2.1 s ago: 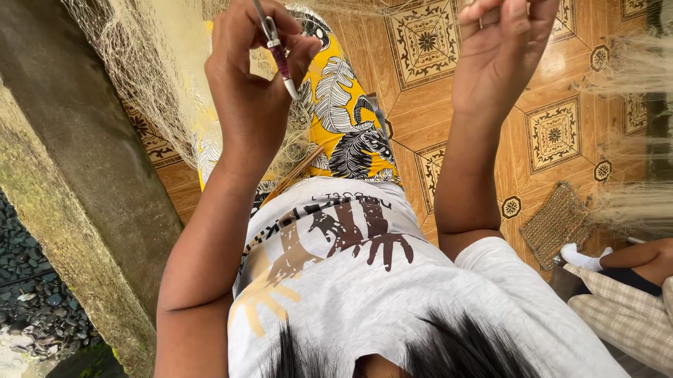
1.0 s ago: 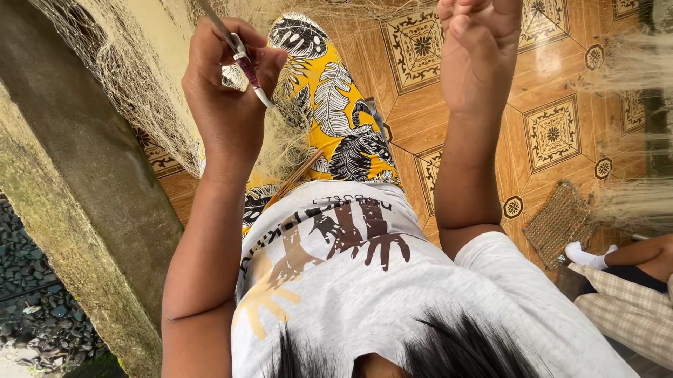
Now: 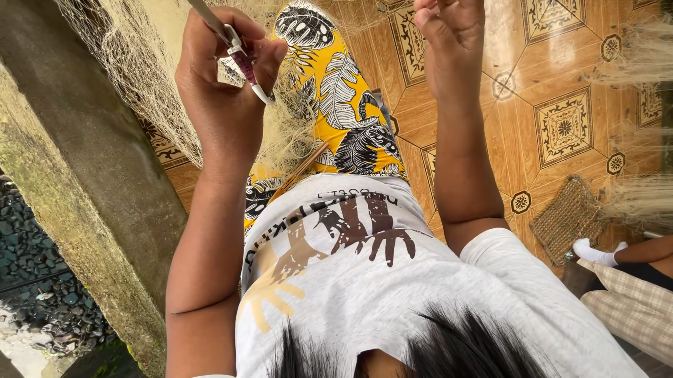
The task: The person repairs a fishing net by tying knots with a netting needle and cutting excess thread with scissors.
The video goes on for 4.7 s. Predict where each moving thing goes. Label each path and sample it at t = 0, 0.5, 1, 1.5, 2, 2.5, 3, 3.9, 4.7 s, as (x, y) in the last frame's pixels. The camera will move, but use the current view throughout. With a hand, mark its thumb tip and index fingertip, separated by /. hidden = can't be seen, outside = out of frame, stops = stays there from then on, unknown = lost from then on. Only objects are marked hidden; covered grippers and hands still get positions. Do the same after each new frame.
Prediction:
scissors with maroon and white handles: (232, 40) (232, 39) (235, 40) (239, 23) (215, 16) (223, 17) (228, 26) (269, 52) (376, 139)
pale yellow fishing net: (170, 53) (171, 51) (172, 52) (170, 56) (156, 36) (158, 39) (163, 41) (180, 47) (191, 59)
left hand: (281, 35)/(259, 46) (282, 38)/(259, 43) (285, 39)/(261, 45) (284, 24)/(260, 24) (265, 14)/(235, 16) (270, 13)/(246, 21) (279, 24)/(253, 28) (309, 57)/(287, 60) (390, 154)/(363, 122)
right hand: (420, 13)/outside (424, 23)/outside (425, 21)/outside (436, 2)/(451, 12) (421, 4)/(426, 5) (419, 4)/outside (430, 6)/outside outside (449, 32)/(454, 30)

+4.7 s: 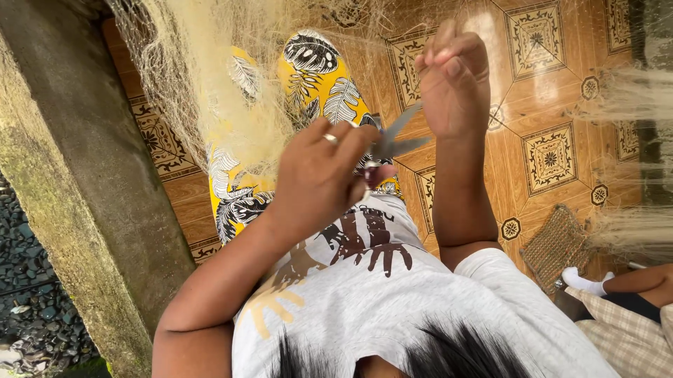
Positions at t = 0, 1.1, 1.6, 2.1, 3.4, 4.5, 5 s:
scissors with maroon and white handles: (381, 152) (401, 128) (406, 120) (404, 114) (400, 122) (316, 191) (315, 189)
pale yellow fishing net: (216, 73) (228, 54) (227, 52) (226, 51) (226, 54) (235, 106) (233, 103)
left hand: (393, 166)/(369, 137) (392, 143)/(382, 125) (401, 135)/(386, 120) (403, 134)/(382, 119) (392, 135)/(376, 128) (303, 203)/(302, 197) (298, 192)/(300, 198)
right hand: (446, 63)/(451, 61) (448, 90)/(449, 86) (440, 93)/(445, 88) (442, 92)/(444, 88) (434, 96)/(440, 93) (425, 76)/(428, 75) (418, 77)/(422, 78)

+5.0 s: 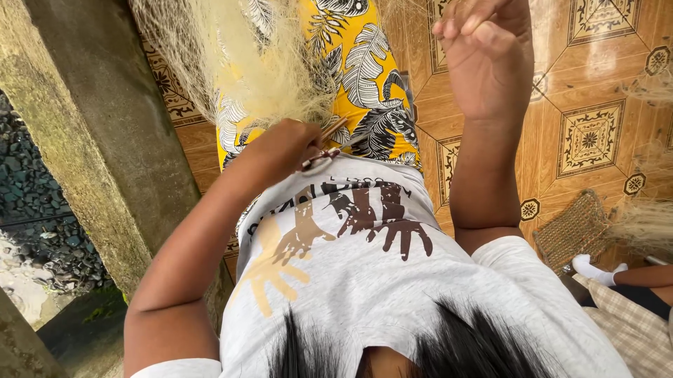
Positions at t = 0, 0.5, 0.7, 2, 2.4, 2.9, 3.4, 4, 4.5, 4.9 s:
orange netting needle: (326, 131) (315, 139) (314, 137) (373, 148) (375, 167) (388, 190) (370, 153) (401, 56) (362, 44) (285, 55)
pale yellow fishing net: (242, 47) (234, 37) outside outside outside outside outside outside (245, 2) (246, 4)
left hand: (311, 156)/(312, 162) (278, 153)/(286, 146) (272, 153)/(281, 148) (387, 163)/(382, 179) (401, 185)/(399, 195) (418, 201)/(404, 219) (403, 160)/(402, 170) (435, 49)/outside (401, 45)/(395, 47) (345, 40)/(335, 47)
right hand: (470, 30)/(474, 32) (476, 25)/(485, 25) (492, 12)/(498, 16) (497, 18)/(490, 17) (479, 58)/(477, 57) (462, 63)/(460, 60) (545, 35)/(533, 30) (504, 69)/(505, 68) (518, 52)/(516, 47) (499, 44)/(496, 40)

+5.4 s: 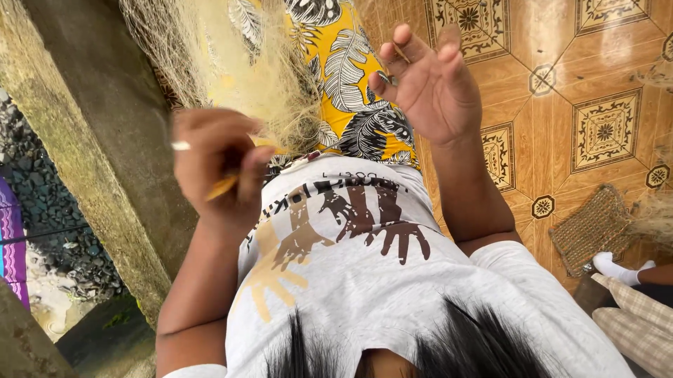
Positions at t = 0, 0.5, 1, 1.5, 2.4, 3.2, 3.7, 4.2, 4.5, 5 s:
scissors with maroon and white handles: hidden (323, 154) (316, 159) (318, 165) (380, 112) (389, 117) stops
orange netting needle: (231, 181) (302, 155) (296, 155) (292, 177) (358, 142) (360, 145) (363, 144) (357, 144) stops
pale yellow fishing net: (231, 53) (227, 45) (224, 30) (222, 31) (219, 21) (227, 14) (229, 14) (225, 16) stops
left hand: (273, 149)/(255, 134) (303, 164)/(294, 163) (292, 175)/(295, 156) (299, 191)/(308, 169) (361, 142)/(368, 92) (367, 145)/(377, 107) (370, 143)/(378, 112) (364, 150)/(372, 115) (361, 150)/(363, 125) (361, 148)/(361, 128)
right hand: (449, 60)/(446, 58) (459, 74)/(459, 73) (459, 77)/(460, 73) (456, 70)/(457, 69) (453, 74)/(447, 76) (456, 83)/(444, 76) (456, 80)/(441, 75) (450, 82)/(443, 83) (447, 86)/(440, 90) (441, 90)/(437, 94)

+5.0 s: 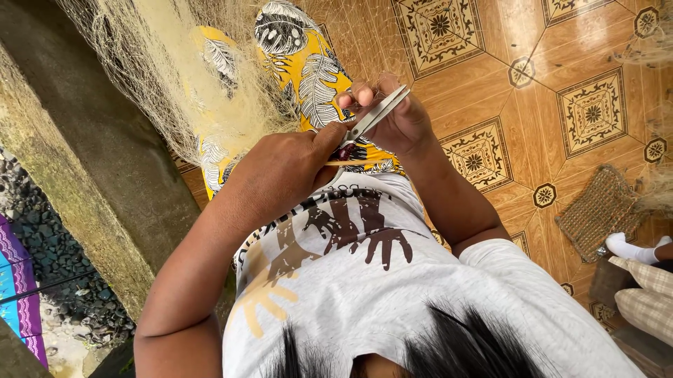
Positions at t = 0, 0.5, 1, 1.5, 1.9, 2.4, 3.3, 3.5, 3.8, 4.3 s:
scissors with maroon and white handles: (352, 134) (350, 131) (332, 180) (286, 180) (283, 182) (277, 186) stops
orange netting needle: (327, 164) (323, 162) (302, 195) (275, 189) (265, 139) (259, 62) (170, 96) (197, 94) (211, 76) (238, 66)
pale yellow fishing net: (189, 65) (187, 59) (194, 65) (179, 69) (174, 74) (169, 79) (159, 55) (158, 56) (163, 71) (174, 71)
left hand: (335, 166)/(331, 147) (329, 163)/(333, 144) (308, 197)/(317, 172) (265, 191)/(268, 191) (303, 131)/(285, 111) (303, 66)/(297, 73) (196, 87)/(204, 69) (245, 87)/(237, 63) (247, 56)/(247, 66) (273, 46)/(275, 55)
right hand: (400, 103)/(398, 107) (395, 100)/(392, 104) (398, 79)/(397, 82) (415, 39)/(415, 38) (392, 71)/(393, 71) (373, 95)/(374, 94) (370, 67)/(375, 46) (367, 55)/(372, 16) (379, 33)/(386, 37) (404, 25)/(408, 28)

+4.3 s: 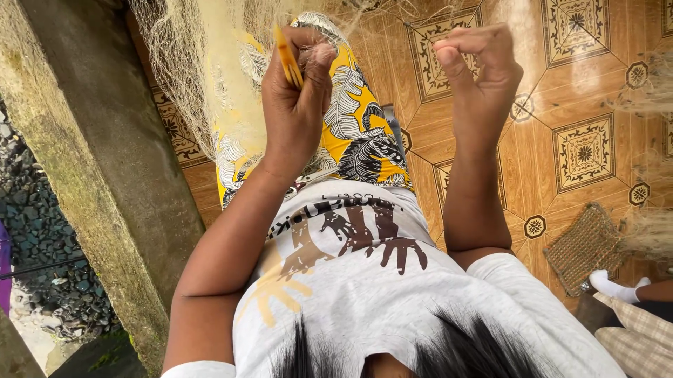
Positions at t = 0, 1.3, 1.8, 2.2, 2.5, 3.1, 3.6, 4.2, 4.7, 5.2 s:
orange netting needle: (290, 63) (240, 63) (297, 89) (299, 94) (298, 93) (193, 191) (321, 139) (324, 134) (327, 128) (370, 135)
pale yellow fishing net: (226, 61) (228, 31) (237, 41) (236, 41) (236, 37) (242, 46) (238, 47) stops
left hand: (327, 49)/(325, 58) (276, 45)/(284, 57) (333, 76)/(334, 83) (335, 82)/(336, 88) (332, 79)/(337, 80) (203, 187)/(221, 147) (342, 139)/(342, 116) (347, 131)/(346, 124) (348, 131)/(348, 118) (385, 138)/(412, 129)
right hand: (443, 46)/(445, 49) (406, 69)/(421, 47) (413, 79)/(395, 56) (409, 71)/(401, 55) (415, 78)/(410, 77) (413, 132)/(413, 131) (397, 128)/(395, 123) (388, 126)/(394, 122) (385, 134)/(393, 130) (383, 141)/(389, 128)

